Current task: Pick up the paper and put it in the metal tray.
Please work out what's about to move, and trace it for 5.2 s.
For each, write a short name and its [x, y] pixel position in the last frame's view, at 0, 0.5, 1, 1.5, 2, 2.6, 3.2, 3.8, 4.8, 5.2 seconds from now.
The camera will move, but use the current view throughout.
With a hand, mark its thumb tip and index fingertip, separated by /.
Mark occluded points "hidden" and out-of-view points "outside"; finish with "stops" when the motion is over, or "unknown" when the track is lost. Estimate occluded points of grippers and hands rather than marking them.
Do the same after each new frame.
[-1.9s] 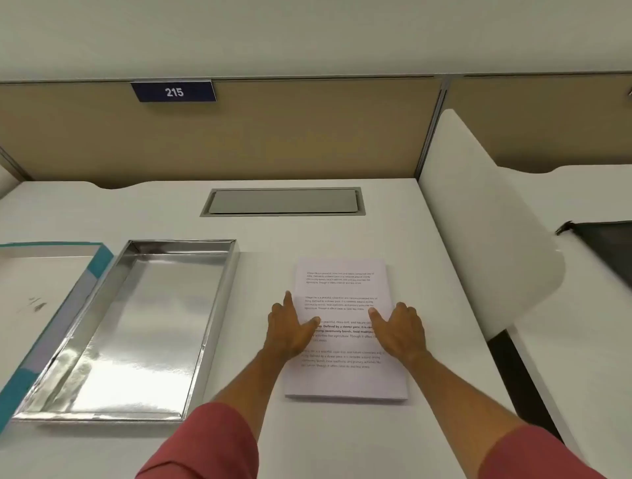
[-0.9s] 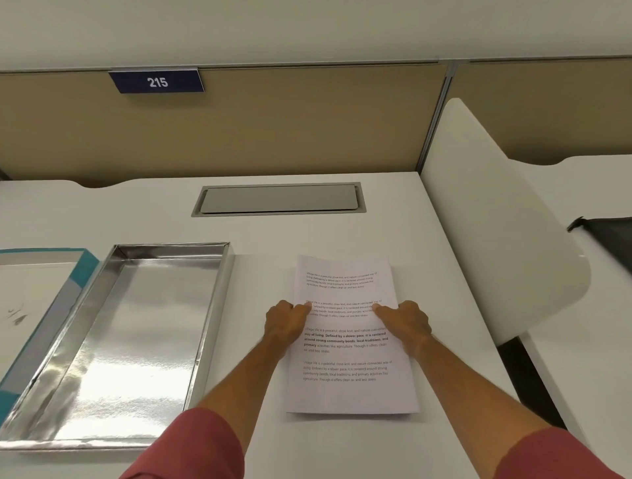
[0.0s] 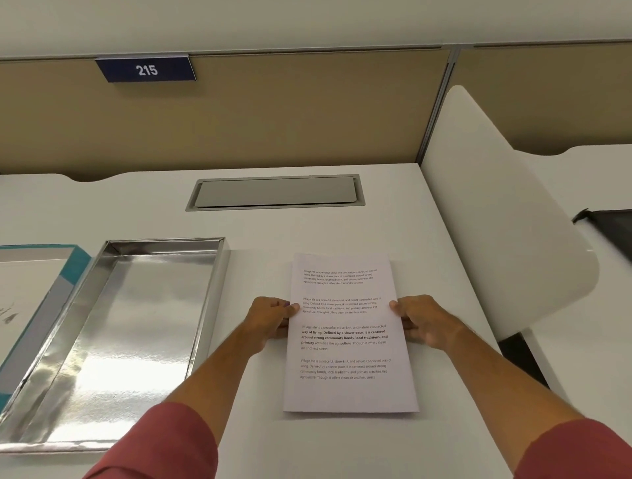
stack of printed paper: [347, 327] [343, 272] [344, 260] [344, 260] [345, 261] [345, 260] [345, 259] [337, 263] [220, 302] [137, 328]
left hand: [297, 309]/[297, 313] [286, 261]/[285, 259] [288, 252]/[282, 244] [286, 252]/[280, 241] [287, 259]/[281, 248] [288, 260]/[280, 249] [289, 260]/[281, 248] [274, 256]/[267, 249] [143, 291]/[142, 289] [69, 309]/[63, 303]
right hand: [390, 307]/[386, 311] [399, 257]/[393, 251] [399, 255]/[398, 246] [398, 257]/[398, 246] [399, 263]/[398, 251] [399, 268]/[403, 253] [399, 264]/[401, 250] [397, 251]/[394, 237] [268, 276]/[274, 272] [187, 305]/[191, 304]

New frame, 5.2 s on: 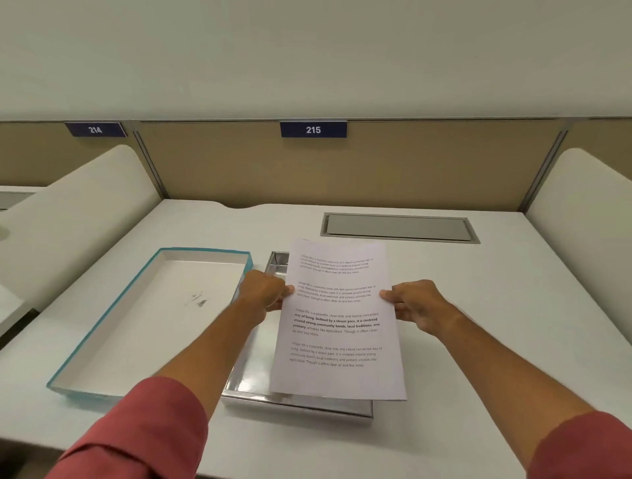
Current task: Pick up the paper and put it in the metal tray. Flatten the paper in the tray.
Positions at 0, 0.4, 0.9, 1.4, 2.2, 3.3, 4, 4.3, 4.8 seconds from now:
stack of printed paper: [339, 312] [316, 316] [308, 318] [309, 321] stops
left hand: [291, 291]/[283, 287] [277, 295]/[267, 296] [274, 295]/[267, 296] [278, 297]/[270, 292] [286, 313]/[275, 293] [275, 391]/[273, 325] [265, 266]/[285, 285] [261, 263]/[276, 294] [261, 263]/[271, 298]
right hand: [380, 299]/[384, 298] [355, 306]/[360, 303] [345, 307]/[354, 304] [345, 308]/[353, 307] [337, 313]/[341, 312] [322, 397]/[334, 328] [344, 280]/[334, 298] [356, 276]/[343, 302] [359, 276]/[345, 304]

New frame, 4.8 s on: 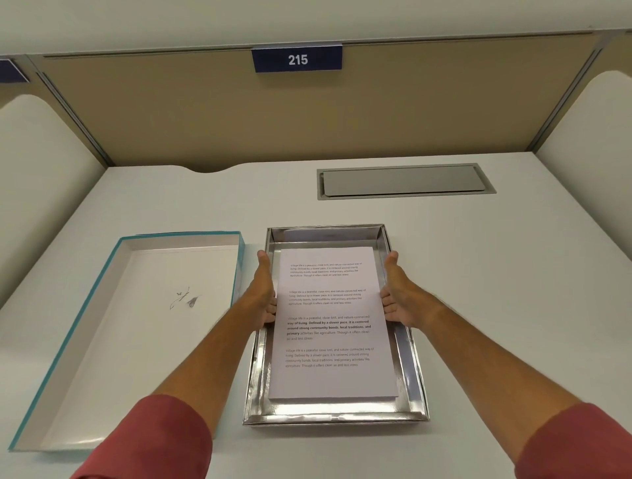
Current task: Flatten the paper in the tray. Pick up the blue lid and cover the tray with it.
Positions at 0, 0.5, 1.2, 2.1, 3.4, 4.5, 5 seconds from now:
blue and white box lid: [152, 325] [152, 325] [152, 325] [152, 325] [152, 325] [151, 276] [210, 201]
left hand: [264, 251]/[278, 287] [271, 256]/[293, 280] [269, 231]/[286, 259] [270, 243]/[282, 277] [255, 310]/[231, 281] [179, 230]/[172, 225] [110, 128]/[118, 132]
right hand: [389, 254]/[368, 284] [382, 258]/[366, 285] [359, 204]/[361, 234] [377, 236]/[367, 276] [283, 316]/[309, 264] [280, 293]/[311, 249] [308, 236]/[324, 221]

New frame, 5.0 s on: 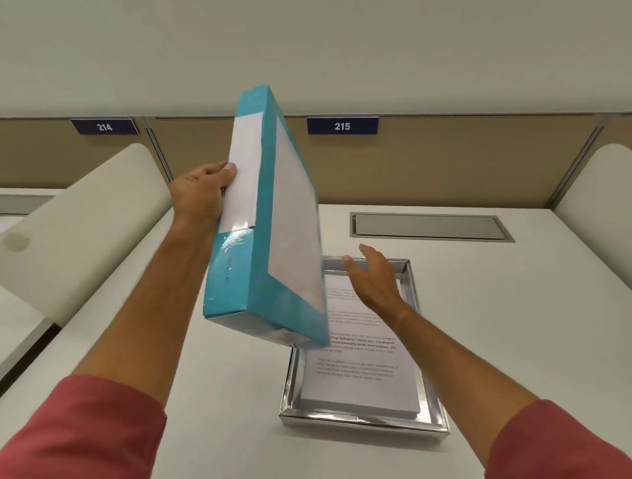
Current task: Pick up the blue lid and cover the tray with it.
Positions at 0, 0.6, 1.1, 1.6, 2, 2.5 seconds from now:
blue and white box lid: [276, 222] [345, 270] [377, 306] [364, 323] [361, 328] [361, 332]
left hand: [232, 166]/[234, 169] [276, 240]/[275, 245] [315, 278]/[312, 286] [305, 296]/[301, 303] [302, 304]/[294, 309] [302, 310]/[290, 311]
right hand: [348, 255]/[360, 247] [415, 271]/[410, 280] [443, 298]/[440, 305] [427, 308]/[427, 320] [419, 309]/[427, 318] [416, 315]/[427, 318]

